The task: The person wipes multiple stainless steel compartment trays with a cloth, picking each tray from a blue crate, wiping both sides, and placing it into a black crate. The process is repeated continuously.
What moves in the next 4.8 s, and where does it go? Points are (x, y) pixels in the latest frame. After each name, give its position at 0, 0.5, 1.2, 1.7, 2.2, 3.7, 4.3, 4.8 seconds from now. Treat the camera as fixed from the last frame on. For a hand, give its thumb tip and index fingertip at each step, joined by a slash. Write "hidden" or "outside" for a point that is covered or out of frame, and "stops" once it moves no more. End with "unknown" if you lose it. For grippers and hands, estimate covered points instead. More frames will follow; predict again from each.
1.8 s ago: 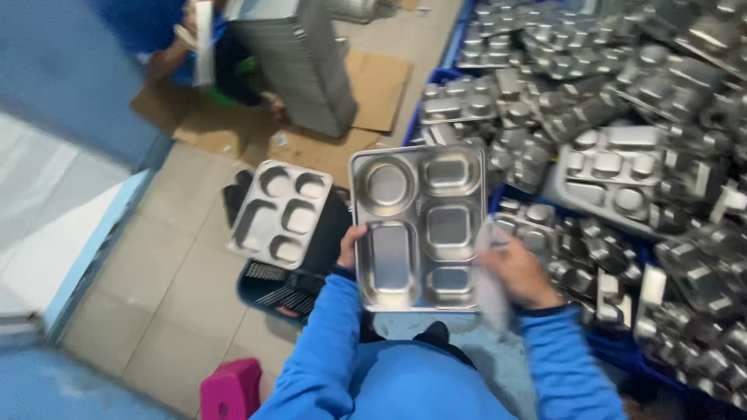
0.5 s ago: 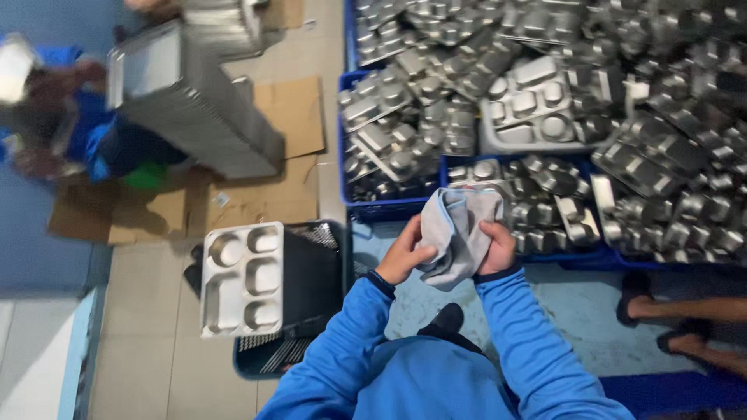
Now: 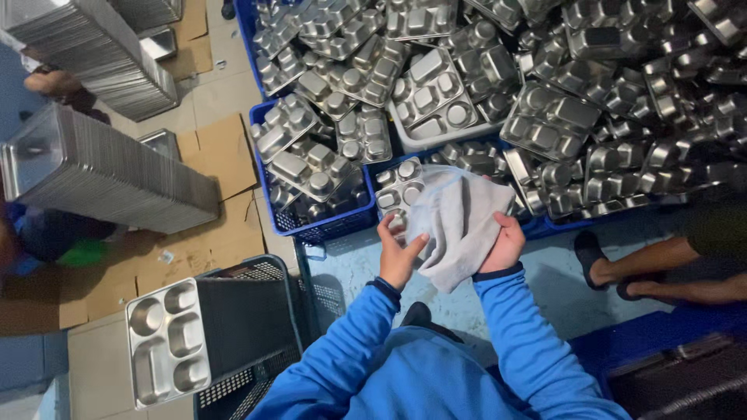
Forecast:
grey cloth: (460, 224) (466, 227) (445, 245) (453, 203) (452, 198) (453, 164) (462, 182) (442, 204)
left hand: (423, 241)/(402, 221) (453, 264)/(448, 254) (431, 244)/(423, 248) (372, 189)/(365, 182) (357, 170)/(356, 172) (380, 151)/(385, 144) (432, 184)/(451, 177) (424, 193)/(433, 185)
right hand: (498, 217)/(484, 182) (488, 220)/(480, 207) (462, 240)/(467, 234) (518, 204)/(536, 190) (534, 194)/(533, 184) (546, 148)/(550, 143) (483, 178)/(465, 139) (462, 222)/(460, 180)

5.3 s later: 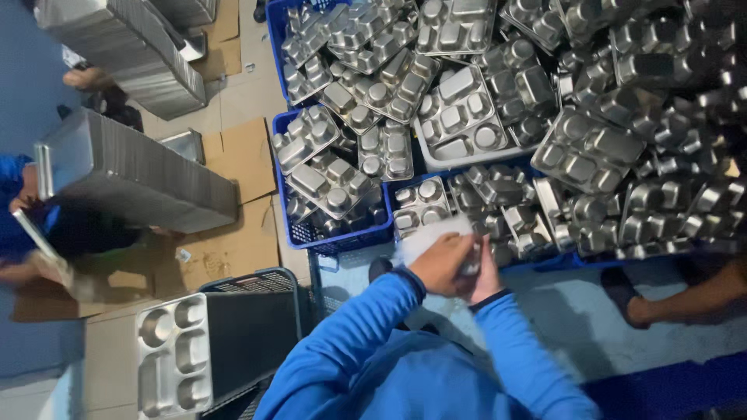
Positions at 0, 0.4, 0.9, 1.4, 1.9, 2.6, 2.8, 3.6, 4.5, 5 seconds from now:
grey cloth: (435, 241) (426, 189) (364, 151) (355, 138) (398, 121) (450, 133) (470, 166) (461, 188) (500, 135) (496, 186)
steel compartment tray: (306, 138) (306, 138) (310, 130) (312, 126) (382, 136) (461, 125) (471, 130) (407, 130) (411, 158) (409, 178)
left hand: (460, 280)/(473, 242) (394, 199)/(386, 178) (346, 142)/(327, 123) (334, 137)/(319, 115) (380, 123)/(381, 114) (429, 158)/(447, 142) (449, 187)/(455, 131) (359, 142)/(398, 125) (332, 186)/(374, 141) (321, 184)/(363, 154)
right hand: (486, 241)/(466, 240) (435, 191)/(427, 186) (373, 141)/(364, 144) (354, 137)/(354, 137) (415, 118)/(416, 112) (430, 181)/(451, 133) (465, 174)/(479, 144) (443, 223)/(451, 191) (470, 169)/(501, 122) (500, 161)/(504, 140)

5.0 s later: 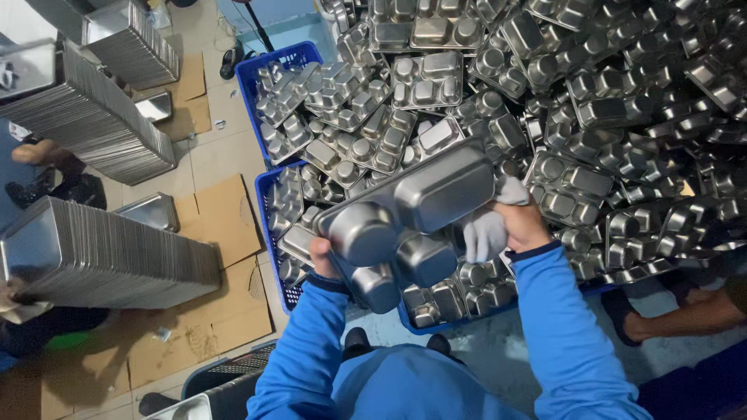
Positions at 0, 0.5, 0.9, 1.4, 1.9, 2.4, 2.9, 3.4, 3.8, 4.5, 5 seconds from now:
grey cloth: (490, 222) (467, 211) (500, 159) (526, 225) (507, 246) (495, 241) (456, 243) (450, 249) (467, 242) (509, 197) (451, 226)
steel compartment tray: (409, 224) (440, 192) (453, 242) (420, 225) (445, 209) (454, 193) (443, 201) (439, 186) (437, 216) (438, 240) (444, 237)
left hand: (327, 244)/(362, 207) (404, 274)/(423, 198) (401, 327)/(435, 245) (338, 248)/(375, 214) (424, 315)/(479, 255) (382, 229)/(356, 194) (377, 207)/(389, 200) (363, 219)/(375, 192) (365, 232)/(383, 209) (381, 237)/(397, 211) (391, 233)/(403, 222)
right hand: (490, 198)/(491, 178) (463, 223)/(456, 199) (503, 158)/(492, 156) (461, 198)/(448, 188) (475, 239)/(480, 218) (491, 226)/(494, 220) (437, 304)/(441, 268) (478, 242)/(474, 230) (484, 225)/(487, 214) (470, 256)/(497, 209) (419, 274)/(439, 215)

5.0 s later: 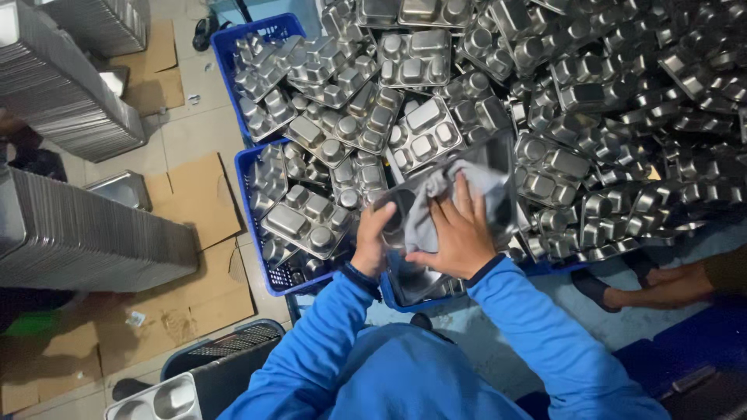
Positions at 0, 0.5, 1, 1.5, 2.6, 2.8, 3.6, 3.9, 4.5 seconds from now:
grey cloth: (449, 201) (431, 200) (388, 237) (500, 196) (524, 153) (425, 207) (283, 417) (262, 369) (393, 279)
steel compartment tray: (446, 210) (432, 207) (444, 199) (430, 185) (393, 217) (359, 258) (172, 406) outside outside
left hand: (389, 208)/(400, 198) (383, 215)/(390, 194) (389, 210)/(396, 193) (340, 201)/(378, 187) (298, 218)/(317, 208) (275, 244)/(271, 236) outside (233, 385)/(224, 369) (365, 279)/(366, 268)
right hand: (417, 249)/(438, 190) (433, 201)/(435, 178) (392, 260)/(383, 239) (510, 210)/(519, 175) (531, 161)/(519, 156) (417, 207)/(412, 199) (272, 407)/(264, 401) (267, 348)/(252, 341) (422, 278)/(404, 263)

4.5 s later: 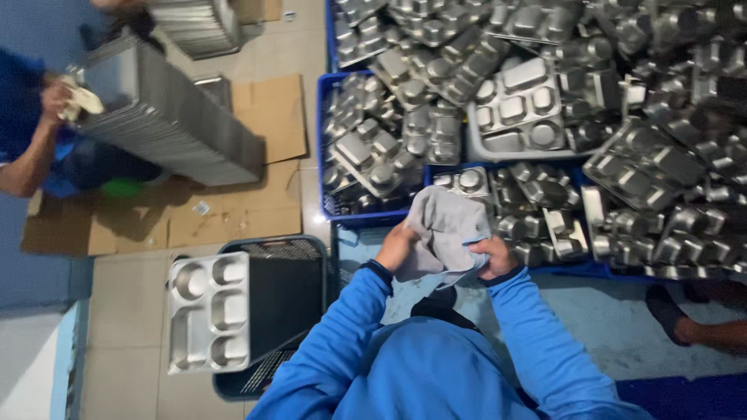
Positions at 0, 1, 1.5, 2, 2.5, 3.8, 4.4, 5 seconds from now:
grey cloth: (445, 237) (504, 201) (522, 173) (459, 216) (454, 169) (490, 105) (534, 147) (509, 188)
steel compartment tray: (373, 157) (373, 157) (373, 157) (373, 157) (373, 157) (481, 80) (528, 93) (496, 85)
left hand: (417, 229)/(419, 219) (456, 196)/(458, 177) (461, 177)/(456, 171) (462, 191)/(462, 200) (466, 189)/(452, 168) (482, 134)/(468, 90) (492, 124)/(510, 117) (450, 92)/(482, 81)
right hand: (475, 245)/(460, 224) (556, 201)/(552, 195) (593, 172)/(582, 167) (460, 207)/(459, 207) (468, 171)/(459, 172) (479, 122)/(478, 99) (522, 166)/(548, 119) (519, 195)/(530, 159)

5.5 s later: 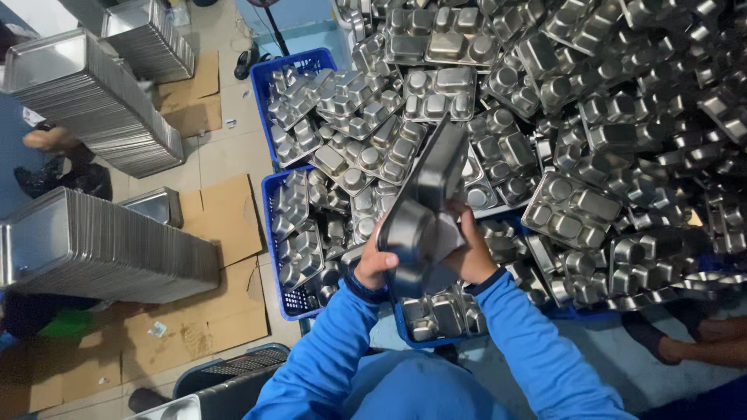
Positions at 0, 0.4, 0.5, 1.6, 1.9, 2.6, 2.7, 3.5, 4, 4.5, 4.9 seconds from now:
grey cloth: (446, 239) (510, 197) (514, 208) (483, 212) (530, 223) (499, 272) (530, 254) (504, 235) (438, 191) (463, 216) (425, 280)
steel compartment tray: (423, 204) (412, 218) (424, 217) (462, 227) (439, 264) (443, 201) (456, 208) (464, 186) (427, 184) (441, 194) (475, 174)
left hand: (389, 256)/(407, 208) (330, 260)/(374, 211) (337, 268)/(385, 215) (436, 338)/(454, 234) (362, 318)/(408, 256) (417, 295)/(429, 223) (453, 325)/(477, 243) (405, 233)/(364, 186) (385, 216)/(383, 194) (394, 223)/(394, 191) (424, 232)/(426, 181)
right hand: (432, 249)/(444, 204) (486, 235)/(517, 192) (481, 232)/(516, 188) (485, 206)/(524, 164) (519, 166)/(496, 163) (519, 222)/(490, 203) (551, 224)/(517, 202) (499, 219)/(502, 215) (433, 274)/(437, 214) (442, 283)/(430, 254) (439, 267)/(431, 251)

